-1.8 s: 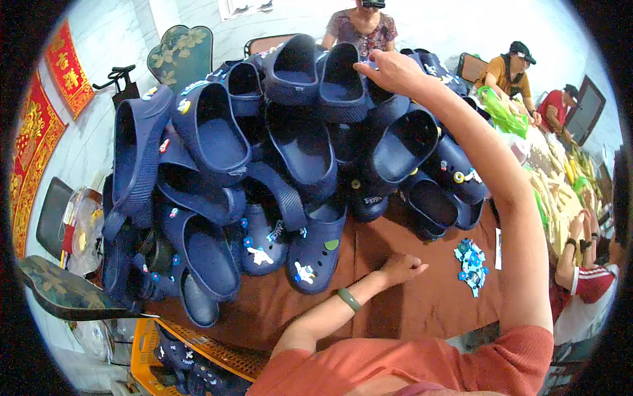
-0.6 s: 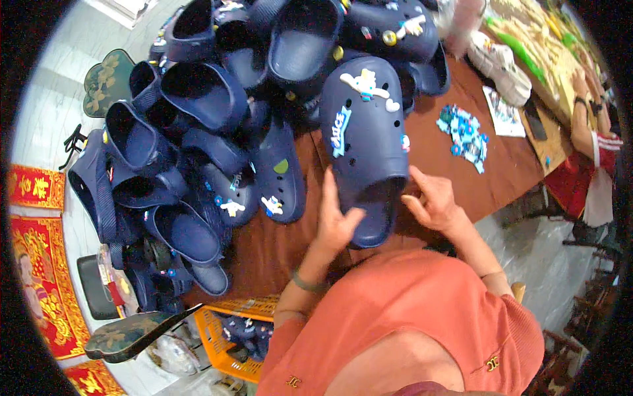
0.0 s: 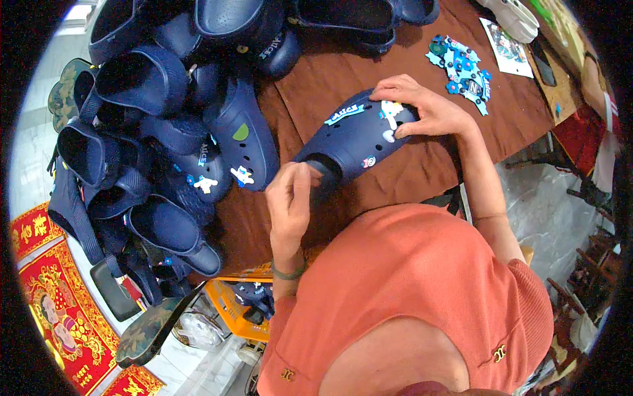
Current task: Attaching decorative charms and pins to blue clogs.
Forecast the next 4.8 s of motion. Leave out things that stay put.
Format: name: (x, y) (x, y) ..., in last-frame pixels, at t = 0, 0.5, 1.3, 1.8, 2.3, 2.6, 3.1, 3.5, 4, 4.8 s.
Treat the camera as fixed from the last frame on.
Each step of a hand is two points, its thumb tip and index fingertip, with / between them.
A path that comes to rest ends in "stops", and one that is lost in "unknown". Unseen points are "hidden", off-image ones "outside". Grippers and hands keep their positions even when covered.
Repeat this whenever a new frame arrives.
white bunny charm: (391, 113) (401, 96) (416, 71) (416, 71) (416, 71) (416, 71) (416, 71) (416, 71) (416, 71) (431, 68)
blue Alice banner charm: (344, 114) (356, 107) (360, 109) (350, 98) (413, 84) stops
small white heart charm: (389, 136) (401, 135) (404, 140) (408, 139) (405, 137) (401, 133) hidden hidden hidden hidden
round pink and blue charm: (369, 162) (379, 158) (383, 164) (386, 162) (384, 159) (381, 157) (383, 157) (375, 159) hidden hidden
left hand: (304, 167)/(314, 173) (342, 125)/(359, 121) (349, 151)/(359, 152) (349, 160)/(360, 143) (342, 141)/(358, 144) (342, 135)/(356, 131) (343, 132)/(356, 131) (338, 130)/(358, 132) (336, 134)/(355, 136) (341, 142)/(352, 138)
right hand: (396, 138)/(375, 98) (372, 106)/(385, 96) (374, 116)/(370, 85) (353, 98)/(361, 96) (412, 112)/(407, 78) (397, 148)/(381, 119) (408, 118)/(401, 111) (371, 176)/(377, 143) (386, 120)/(389, 111) (429, 72)/(433, 65)

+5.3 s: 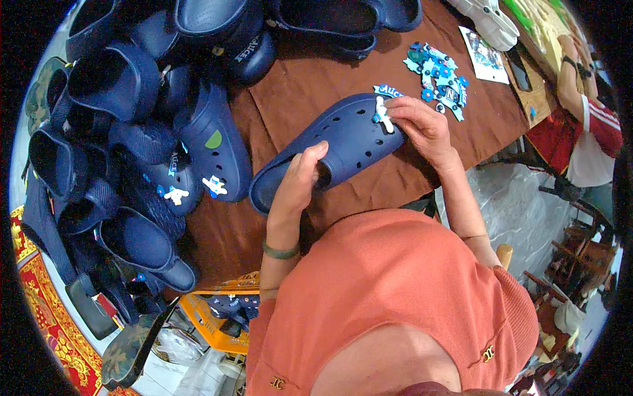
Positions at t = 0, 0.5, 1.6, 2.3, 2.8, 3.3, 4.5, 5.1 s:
navy clog with Alice banner: (334, 147) (330, 147) (338, 158) (336, 166) (328, 171) (336, 157) (234, 256) (318, 167)
white bunny charm: (383, 114) (383, 116) (401, 138) (407, 149) (403, 161) (401, 137) hidden hidden
blue Alice banner charm: (389, 91) (389, 91) (390, 95) (402, 77) (368, 131) (359, 75) (366, 65) (343, 126)
left hand: (312, 150)/(327, 147) (317, 149)/(326, 145) (351, 184)/(355, 164) (356, 183)/(361, 168) (356, 183)/(363, 165) (335, 150)/(332, 178) outside (355, 179)/(352, 160)
right hand: (394, 123)/(392, 115) (386, 123)/(390, 112) (400, 94)/(397, 85) (406, 81)/(404, 74) (376, 136)/(376, 124) (369, 76)/(366, 69) (373, 71)/(372, 66) (359, 128)/(356, 117)

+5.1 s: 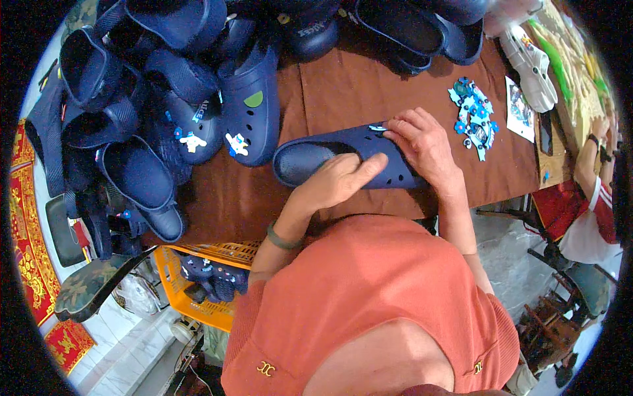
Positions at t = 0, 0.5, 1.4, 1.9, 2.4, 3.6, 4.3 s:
navy clog with Alice banner: (356, 154) (347, 152) (346, 150) (354, 150) (354, 160) (347, 159) (343, 153)
blue Alice banner charm: (379, 128) (381, 129) (381, 137) (385, 122) (362, 132) (373, 129) (369, 136)
left hand: (374, 181)/(375, 163) (380, 175)/(387, 165) (381, 177)/(378, 171) (380, 180)/(368, 180) (363, 180)/(366, 158) (373, 193)/(369, 177) (375, 193)/(368, 180)
right hand: (392, 135)/(393, 124) (393, 138)/(392, 131) (392, 145)/(394, 137) (397, 132)/(399, 123) (384, 144)/(378, 134) (401, 138)/(387, 125) (398, 146)/(383, 135)

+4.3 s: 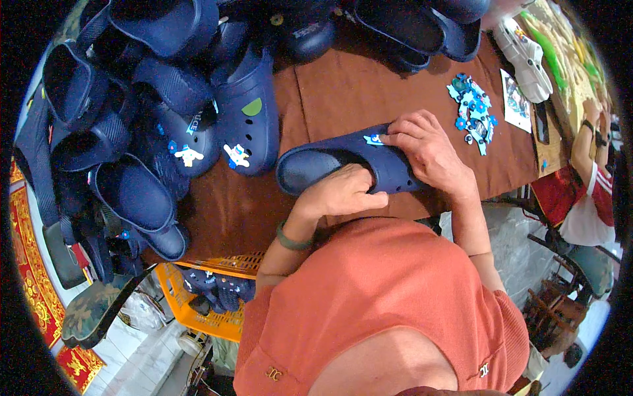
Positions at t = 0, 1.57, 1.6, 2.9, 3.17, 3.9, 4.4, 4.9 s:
navy clog with Alice banner: (356, 161) (360, 131) (359, 131) (358, 130) (360, 131) (353, 131) (361, 130) (359, 130)
blue Alice banner charm: (374, 140) (353, 110) stops
blue flower charm: hidden (453, 128) (450, 128) (401, 124) (404, 126) (398, 124) (405, 126) (400, 119)
left hand: (383, 196)/(373, 183) (374, 158)/(376, 148) (374, 158)/(375, 148) (375, 160)/(373, 157) (375, 162)/(372, 159) (380, 159)/(375, 157) (377, 161)/(373, 155) (375, 161)/(373, 156)
right hand: (404, 148)/(388, 138) (457, 128)/(453, 123) (455, 128)/(449, 125) (407, 147)/(405, 127) (413, 138)/(412, 125) (403, 132)/(410, 125) (414, 141)/(415, 127) (404, 135)/(401, 121)

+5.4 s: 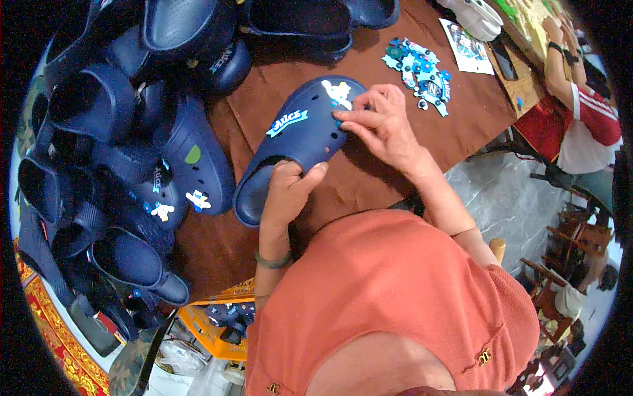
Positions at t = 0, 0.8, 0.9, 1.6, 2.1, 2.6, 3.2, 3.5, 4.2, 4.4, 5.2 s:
small white heart charm: (422, 104) (425, 103) (425, 104) (351, 127) (334, 137) (331, 148) (331, 149) (330, 151) (329, 148) stops
left hand: (322, 164)/(323, 156) (323, 161)/(322, 155) (324, 161)/(324, 156) (328, 161)/(324, 163) (331, 163)/(323, 165) (331, 161)/(323, 163) (333, 162)/(324, 164) (332, 163)/(324, 163) (336, 156)/(320, 168) (332, 153)/(314, 167) (333, 143)/(316, 141)
right hand: (345, 129)/(341, 117) (429, 108)/(433, 97) (427, 111)/(429, 100) (367, 136)/(358, 125) (352, 139)/(342, 130) (345, 157)/(337, 150) (338, 156)/(337, 149) (349, 159)/(335, 148) (356, 167)/(331, 151) (352, 166)/(329, 149) (366, 138)/(354, 130)

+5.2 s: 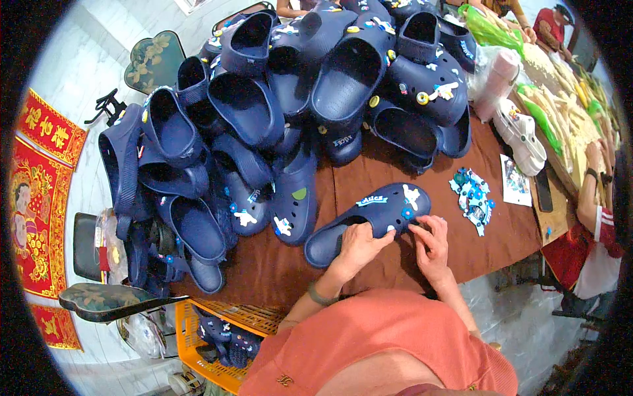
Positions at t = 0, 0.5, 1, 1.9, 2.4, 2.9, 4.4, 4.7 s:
navy clog with Alice banner: (368, 220) (367, 219) (355, 192) (281, 28) (278, 28) (278, 28) hidden hidden
white bunny charm: (411, 196) (411, 198) (392, 159) hidden hidden hidden hidden hidden
blue Alice banner charm: (372, 201) (370, 203) (348, 172) hidden hidden hidden hidden hidden
small white heart charm: (391, 230) (390, 233) (351, 203) hidden hidden hidden hidden hidden
blue flower charm: (408, 213) (407, 215) (378, 180) hidden hidden hidden hidden hidden
navy clog with yellow charms: (418, 40) (418, 40) (418, 40) (418, 40) (418, 28) (458, 46) (383, 241) (384, 240)
left hand: (394, 232)/(382, 228) (389, 240)/(375, 233) (344, 229)/(340, 215) outside (423, 53)/(412, 43) (438, 93)/(436, 72) (399, 247)/(396, 253) (400, 248)/(397, 249)
right hand: (418, 236)/(412, 227) (415, 239)/(412, 232) (409, 239)/(410, 232) (399, 249)/(398, 241) (396, 249)/(396, 240) (399, 249)/(398, 242) (420, 246)/(417, 227) (418, 231)/(420, 226)

